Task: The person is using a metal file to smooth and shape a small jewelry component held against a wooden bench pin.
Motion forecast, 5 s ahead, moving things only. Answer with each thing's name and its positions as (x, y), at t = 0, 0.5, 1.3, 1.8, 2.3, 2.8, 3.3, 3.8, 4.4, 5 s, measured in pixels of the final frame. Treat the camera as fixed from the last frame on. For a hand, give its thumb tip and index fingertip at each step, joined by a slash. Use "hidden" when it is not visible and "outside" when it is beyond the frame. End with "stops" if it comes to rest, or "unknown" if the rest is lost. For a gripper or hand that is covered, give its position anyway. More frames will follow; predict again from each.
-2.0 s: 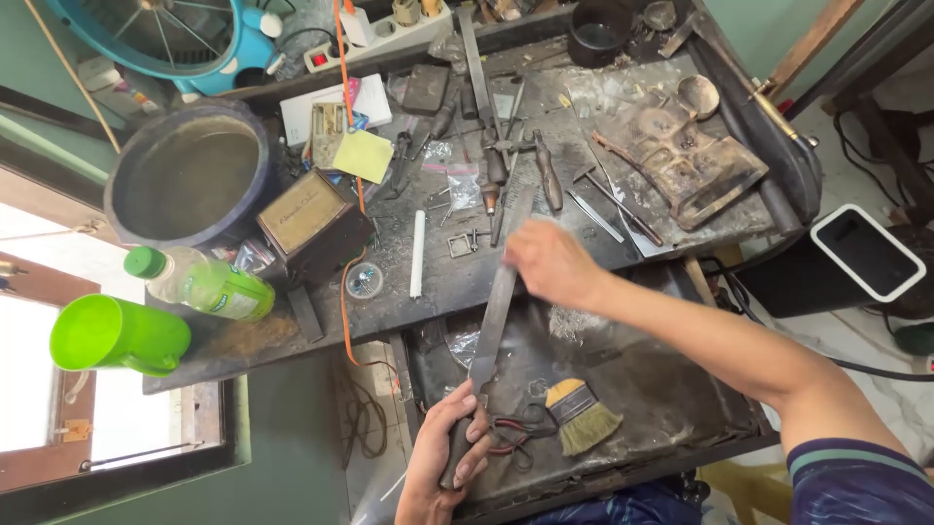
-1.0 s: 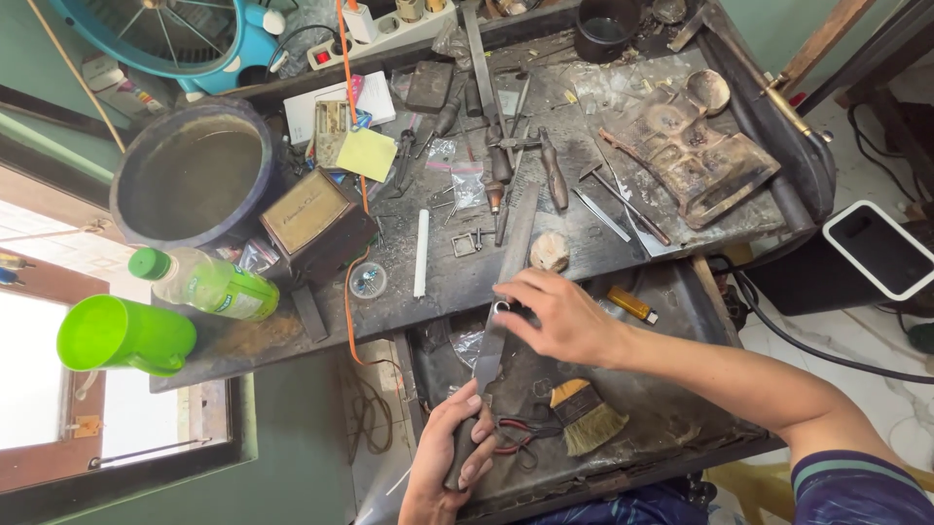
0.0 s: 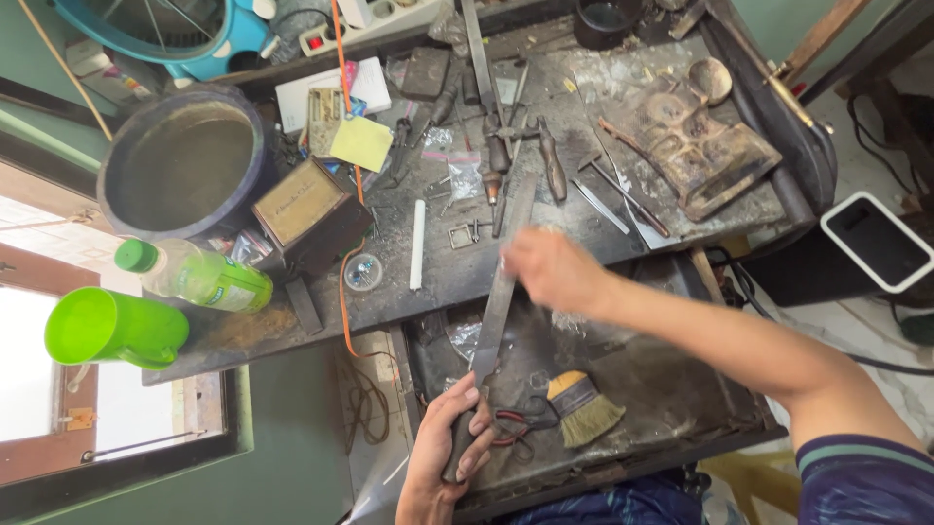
large flat metal file with dark handle: (492, 328) (493, 332) (495, 330) (493, 329) (496, 330) (498, 325) (494, 325) (495, 324) (476, 311) (490, 280)
small silver ring: (505, 262) (512, 235) (508, 256) (501, 274) (514, 229) (509, 250) (501, 273) (516, 226) (513, 212) (517, 209)
left hand: (480, 388)/(471, 407) (484, 393)/(484, 403) (482, 389)/(471, 413) (483, 389)/(475, 408) (484, 390)/(487, 395) (484, 386)/(476, 405) (483, 386)/(489, 389) (482, 384)/(476, 404) (462, 365)/(472, 368) (473, 306)/(492, 310)
right hand: (523, 256)/(514, 272) (505, 234)/(510, 225) (498, 256)/(518, 259) (491, 280)/(513, 282) (508, 232)/(517, 226) (498, 247)/(515, 255) (498, 276)/(512, 277) (507, 226)/(522, 232) (510, 216)/(518, 213) (519, 211)/(525, 213)

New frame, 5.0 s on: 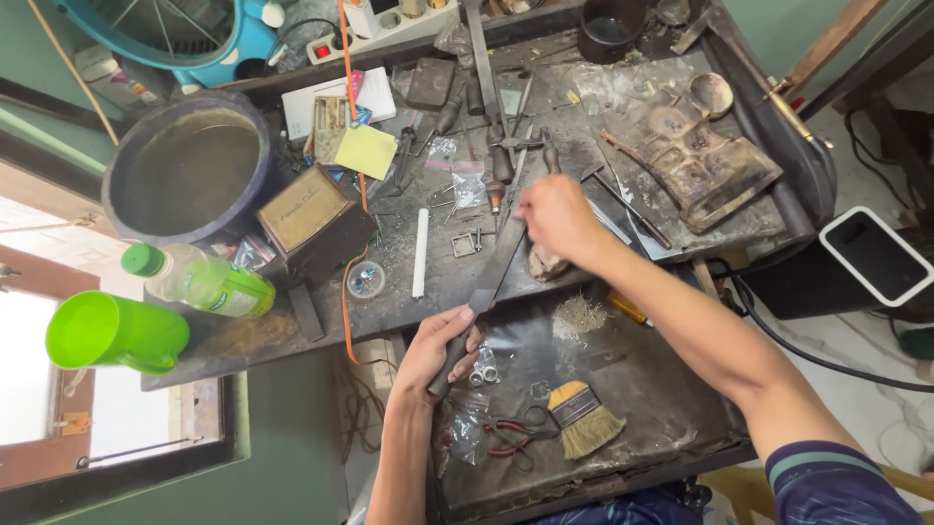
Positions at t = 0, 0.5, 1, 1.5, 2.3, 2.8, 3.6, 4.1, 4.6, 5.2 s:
large flat metal file with dark handle: (489, 284) (498, 275) (504, 274) (500, 276) (494, 274) (496, 264) (495, 264) (494, 269) stops
small silver ring: (517, 213) (509, 237) (530, 194) (514, 238) (522, 194) (532, 181) (532, 181) (530, 188) (511, 224) (511, 232)
left hand: (472, 311)/(491, 315) (481, 314)/(499, 301) (481, 316)/(498, 304) (480, 317)/(496, 304) (473, 314)/(491, 302) (473, 303)/(478, 327) (471, 305)/(470, 331) (471, 310)/(467, 338) stops
right hand: (518, 215)/(525, 218) (511, 240)/(509, 240) (528, 203)/(531, 202) (514, 245)/(522, 245) (526, 202)/(534, 193) (573, 314)/(587, 331) (579, 442)/(594, 448) (539, 198)/(543, 210) (503, 224)/(526, 234) (508, 234)/(530, 248)

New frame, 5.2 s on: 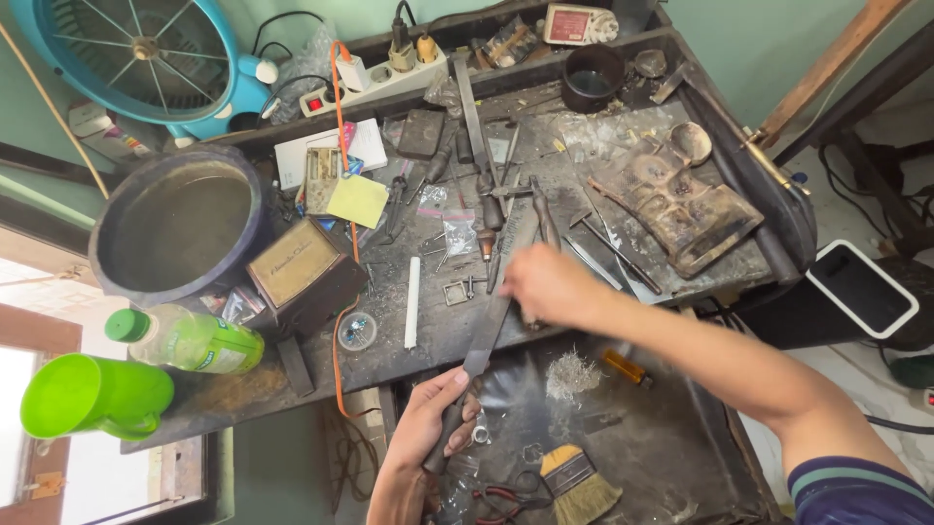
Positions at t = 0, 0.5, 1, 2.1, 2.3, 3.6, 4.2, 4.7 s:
small silver ring: (504, 289) (516, 256) (513, 273) (500, 297) (512, 256) (509, 261) (514, 249) (510, 265)
left hand: (466, 372)/(468, 403) (472, 379)/(477, 402) (469, 377)/(491, 376) (468, 377)/(480, 394) (469, 378)/(472, 403) (467, 377)/(485, 386) (468, 376)/(491, 372) (468, 375)/(487, 383)
right hand: (501, 290)/(522, 304) (533, 247)/(537, 269) (505, 267)/(526, 282) (495, 300)/(517, 306) (506, 254)/(530, 270) (514, 267)/(502, 257) (513, 248)/(534, 266) (531, 264)/(519, 280)

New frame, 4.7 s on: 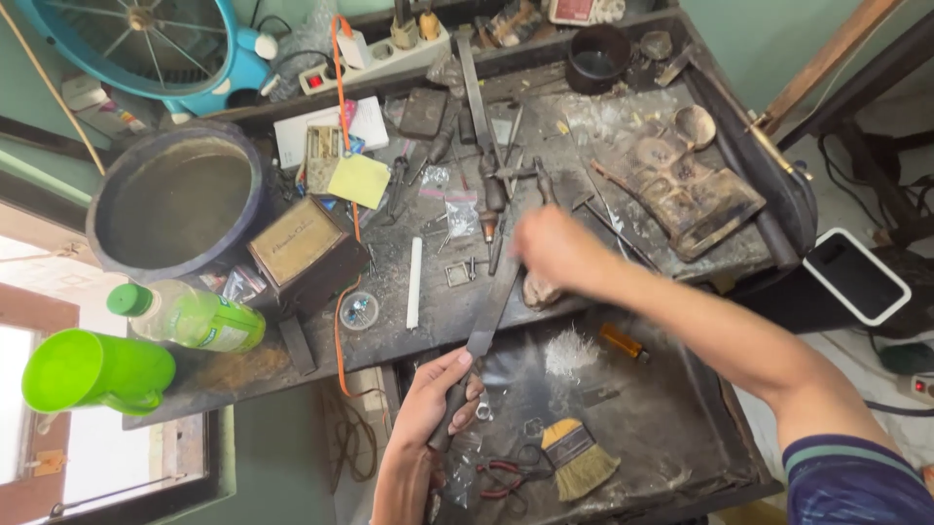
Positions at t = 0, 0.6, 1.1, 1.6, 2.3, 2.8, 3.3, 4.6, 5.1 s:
small silver ring: (512, 246) (513, 247) (520, 224) (506, 268) (512, 236) (500, 282) (500, 297) (511, 229) (517, 245)
left hand: (470, 354)/(489, 361) (472, 357)/(488, 368) (473, 354)/(480, 376) (474, 356)/(484, 373) (472, 357)/(478, 377) (475, 357)/(481, 377) (474, 356)/(480, 378) (471, 354)/(469, 390) (472, 355)/(478, 377)
right hand: (533, 245)/(521, 261) (531, 241)/(525, 261) (538, 226)/(526, 235) (534, 276)/(512, 285) (531, 240)/(529, 258) (531, 286)/(512, 297) (503, 298)/(522, 306) (513, 231)/(507, 228) (527, 248)/(511, 235)

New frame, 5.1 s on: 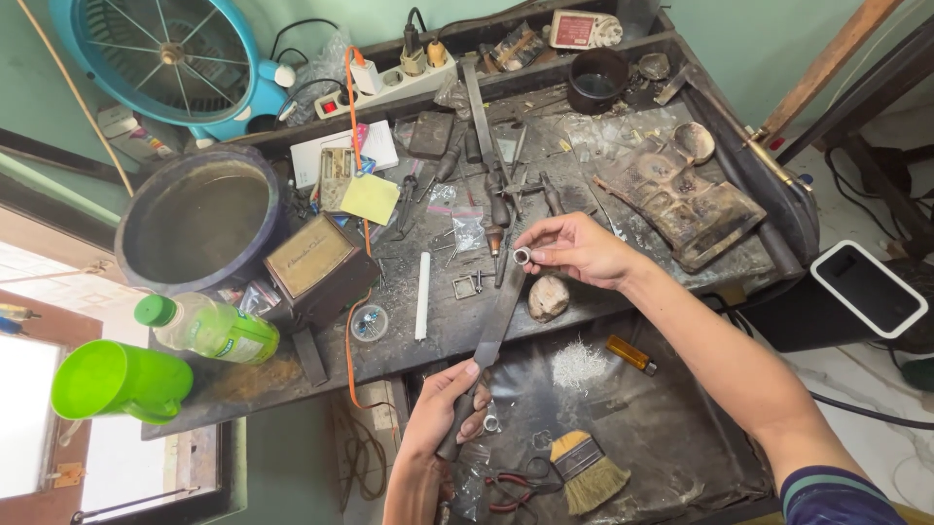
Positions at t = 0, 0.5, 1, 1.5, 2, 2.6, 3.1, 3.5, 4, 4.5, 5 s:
small silver ring: (521, 257) (513, 272) (509, 283) (503, 297) (508, 293) (530, 270) (543, 268) (540, 270) (514, 270) (505, 287) (509, 299)
right hand: (531, 259)/(516, 248) (511, 285)/(505, 270) (507, 290)/(506, 275) (499, 301)/(519, 309) (526, 290)/(511, 303) (520, 259)/(533, 264) (553, 247)/(541, 248) (538, 276)/(543, 268) (516, 274)/(507, 266) (499, 295)/(501, 288) (517, 292)/(513, 305)

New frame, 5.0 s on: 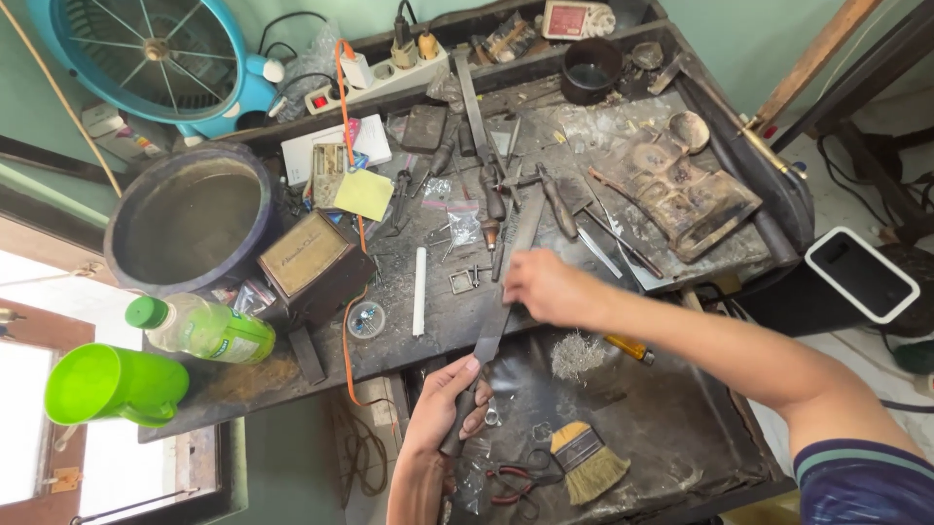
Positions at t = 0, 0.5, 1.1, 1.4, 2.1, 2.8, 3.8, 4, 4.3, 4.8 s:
small silver ring: (506, 295) (504, 291) (527, 231) (509, 290) (525, 222) (520, 256) (513, 276) (527, 218) (512, 271) (521, 263)
right hand: (514, 288)/(510, 301) (517, 286)/(507, 299) (542, 224)/(532, 242) (505, 292)/(526, 307) (523, 221)/(528, 230) (518, 255)/(523, 266) (511, 275)/(526, 282) (523, 217)/(528, 223) (506, 275)/(524, 280) (520, 258)/(527, 271)

